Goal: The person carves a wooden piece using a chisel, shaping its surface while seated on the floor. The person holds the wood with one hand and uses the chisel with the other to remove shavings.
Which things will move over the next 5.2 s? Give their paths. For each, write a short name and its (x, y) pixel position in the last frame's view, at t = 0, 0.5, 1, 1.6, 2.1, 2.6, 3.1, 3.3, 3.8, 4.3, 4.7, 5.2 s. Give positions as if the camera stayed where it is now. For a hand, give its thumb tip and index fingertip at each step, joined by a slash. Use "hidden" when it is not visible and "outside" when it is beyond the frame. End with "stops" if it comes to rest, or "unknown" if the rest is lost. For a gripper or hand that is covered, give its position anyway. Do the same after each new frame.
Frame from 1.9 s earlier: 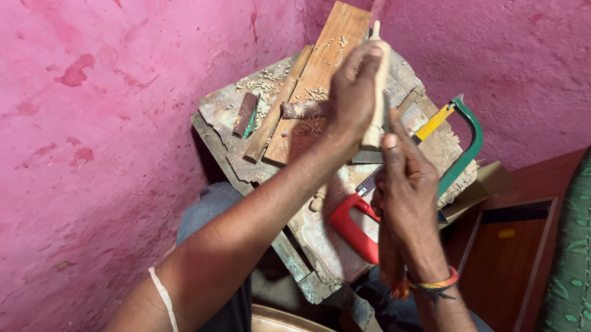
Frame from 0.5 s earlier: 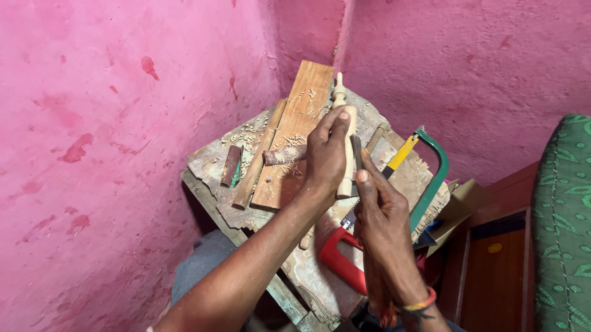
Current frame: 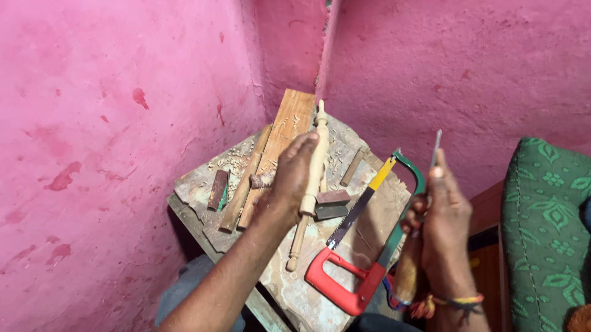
pale cylindrical wooden piece: (315, 171) (293, 160) (302, 167) (301, 165) (302, 166) (318, 171) (310, 164) (297, 156) (303, 164) (319, 170) (334, 191) (306, 166)
chisel with wooden handle: (434, 166) (552, 244) (405, 183) (480, 189) (506, 203) (397, 172) (320, 188) (307, 195) (315, 191) (330, 182) (381, 173) (317, 188)
left hand: (313, 139)/(324, 136) (288, 128)/(298, 125) (303, 135)/(314, 134) (303, 135)/(314, 136) (302, 136)/(312, 136) (322, 141)/(326, 135) (305, 132)/(316, 123) (289, 126)/(296, 114) (299, 132)/(307, 121) (310, 137)/(319, 128) (335, 157)/(344, 149) (305, 133)/(314, 123)
right hand: (433, 170)/(433, 150) outside/(577, 227) (411, 176)/(411, 159) (494, 179)/(489, 173) (535, 198)/(509, 205) (395, 178)/(400, 160) (320, 208)/(326, 184) (309, 214)/(315, 187) (319, 207)/(325, 184) (330, 201)/(335, 180) (381, 180)/(377, 166) (317, 202)/(324, 180)

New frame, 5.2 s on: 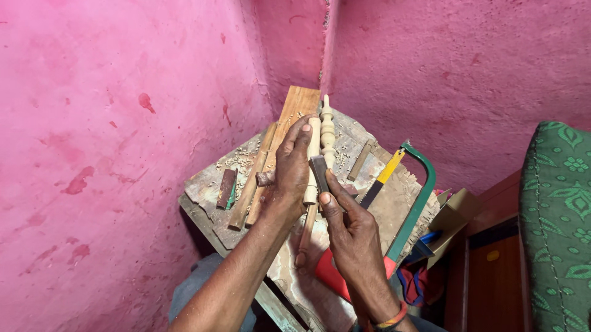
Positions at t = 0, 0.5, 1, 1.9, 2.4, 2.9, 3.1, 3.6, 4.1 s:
pale cylindrical wooden piece: (311, 160) (363, 213) (319, 164) (351, 194) (294, 151) (301, 157) (314, 170) stops
chisel with wooden handle: (322, 183) (388, 149) (329, 180) (422, 153) (308, 194) (311, 188) (325, 181) stops
left hand: (309, 128)/(317, 118) (362, 168)/(370, 158) (318, 129)/(326, 120) (350, 161)/(360, 153) (288, 118)/(298, 116) (293, 128)/(302, 121) (304, 137)/(314, 128) stops
right hand: (323, 196)/(329, 174) (384, 160)/(382, 144) (331, 195)/(335, 171) (416, 161)/(412, 146) (310, 212)/(315, 187) (314, 205)/(320, 180) (326, 195)/(329, 174) (323, 197)/(325, 176) (324, 197)/(325, 177)

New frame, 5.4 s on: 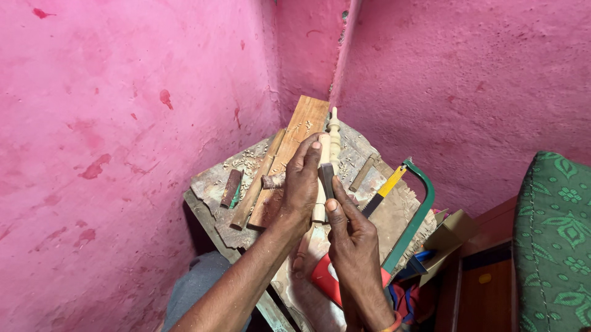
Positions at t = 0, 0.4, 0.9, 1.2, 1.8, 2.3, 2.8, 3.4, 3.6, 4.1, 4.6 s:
pale cylindrical wooden piece: (320, 178) (328, 178) (351, 196) (327, 173) (327, 180) (355, 196) (326, 178) (336, 190) (376, 234) (331, 184) (336, 192)
chisel with wooden handle: (329, 189) (335, 186) (425, 162) (340, 183) (336, 186) (421, 175) (337, 184) (347, 183) (442, 161) (342, 184) (349, 181)
left hand: (316, 144)/(327, 137) (322, 152)/(327, 139) (348, 169)/(354, 156) (324, 143)/(334, 133) (323, 152)/(330, 140) (358, 167)/(366, 156) (324, 147)/(333, 136) (341, 165)/(351, 151) (387, 193)/(393, 178) (335, 151)/(344, 139) (336, 162)/(345, 150)
right hand: (329, 205)/(334, 183) (337, 203)/(342, 184) (423, 174)/(418, 162) (345, 195)/(349, 175) (336, 203)/(341, 183) (422, 184)/(427, 167) (335, 201)/(341, 180) (356, 195)/(356, 185) (436, 167)/(432, 162) (343, 199)/(348, 177) (350, 199)/(356, 179)

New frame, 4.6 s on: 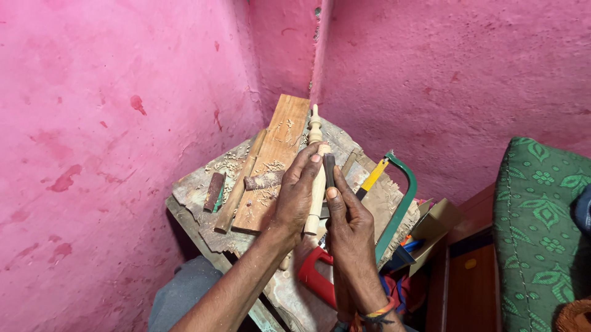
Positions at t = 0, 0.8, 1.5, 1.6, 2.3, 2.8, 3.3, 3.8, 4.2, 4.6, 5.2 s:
pale cylindrical wooden piece: (318, 189) (310, 183) (321, 194) (320, 192) (313, 178) (309, 184) (351, 227) (296, 164) (299, 168) (324, 200) (309, 177)
chisel with wooden handle: (330, 178) (320, 183) (334, 181) (333, 180) (356, 174) (319, 184) (420, 159) (308, 193) (308, 188) (340, 181) (323, 184)
left hand: (316, 159)/(324, 147) (310, 150)/(319, 138) (320, 163)/(329, 152) (319, 163)/(328, 153) (309, 147)/(322, 139) (309, 153)/(318, 143) (358, 186)/(368, 177) (290, 134)/(302, 127) (294, 138)/(305, 129) (325, 166)/(340, 166) (309, 147)/(318, 136)
right hand: (331, 195)/(337, 175) (321, 199)/(326, 176) (336, 195)/(340, 174) (338, 197)/(341, 176) (353, 187)/(355, 165) (320, 200)/(328, 177) (414, 160)/(413, 150) (310, 207)/(313, 182) (310, 204)/(315, 180) (352, 176)/(347, 180) (324, 196)/(332, 173)

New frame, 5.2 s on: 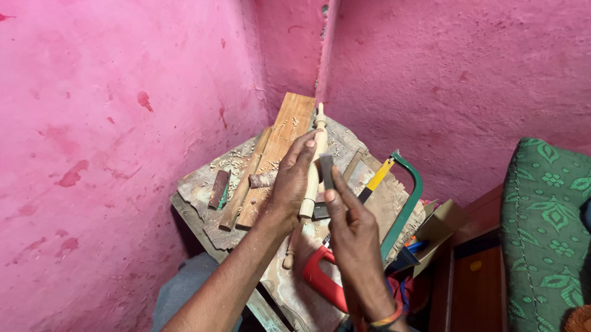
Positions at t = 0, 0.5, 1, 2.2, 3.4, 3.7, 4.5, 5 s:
pale cylindrical wooden piece: (313, 173) (348, 212) (303, 166) (284, 159) (320, 180) (314, 178) (331, 197) (293, 166)
chisel with wooden handle: (328, 180) (377, 166) (315, 184) (296, 192) (331, 176) (324, 178) (343, 168) (303, 192)
left hand: (313, 143)/(323, 133) (356, 175)/(366, 164) (297, 135)/(308, 126) (280, 131)/(291, 124) (310, 150)/(321, 141) (307, 143)/(316, 135) (326, 162)/(336, 154) (286, 134)/(296, 124)
right hand: (328, 192)/(337, 169) (375, 178)/(375, 163) (315, 198)/(321, 175) (306, 205)/(307, 184) (330, 184)/(335, 167) (324, 194)/(329, 176) (343, 182)/(346, 166) (304, 204)/(310, 181)

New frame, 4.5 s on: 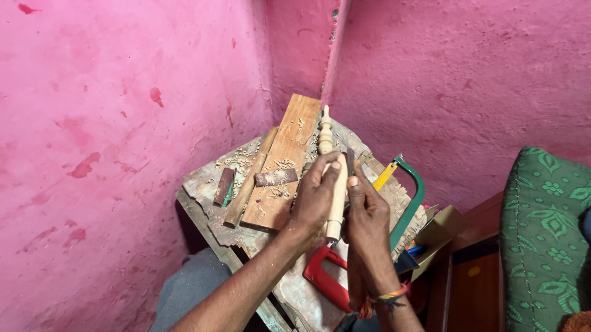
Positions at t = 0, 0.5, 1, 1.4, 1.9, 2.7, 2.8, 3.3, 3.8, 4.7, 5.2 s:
pale cylindrical wooden piece: (338, 197) (302, 166) (317, 185) (343, 220) (290, 164) (301, 175) (302, 176) (339, 211) (300, 170) (320, 199) (315, 179)
chisel with wooden handle: (351, 170) (311, 191) (328, 181) (385, 159) (300, 198) (311, 190) (312, 189) (365, 167) (310, 188) (332, 181) (336, 180)
left hand: (335, 163)/(344, 155) (296, 134)/(306, 125) (312, 154)/(321, 145) (343, 177)/(354, 171) (282, 131)/(296, 134) (295, 141)/(306, 134) (297, 143)/(308, 137) (333, 171)/(343, 165) (293, 134)/(307, 128) (321, 159)/(336, 158) (310, 145)/(322, 139)
right hand: (350, 183)/(353, 168) (312, 203)/(318, 181) (328, 195)/(332, 176) (381, 164)/(370, 165) (300, 210)/(304, 188) (313, 205)/(316, 185) (313, 204)/(317, 183) (364, 175)/(367, 158) (314, 203)/(316, 181) (333, 187)/(333, 172) (338, 193)/(339, 174)

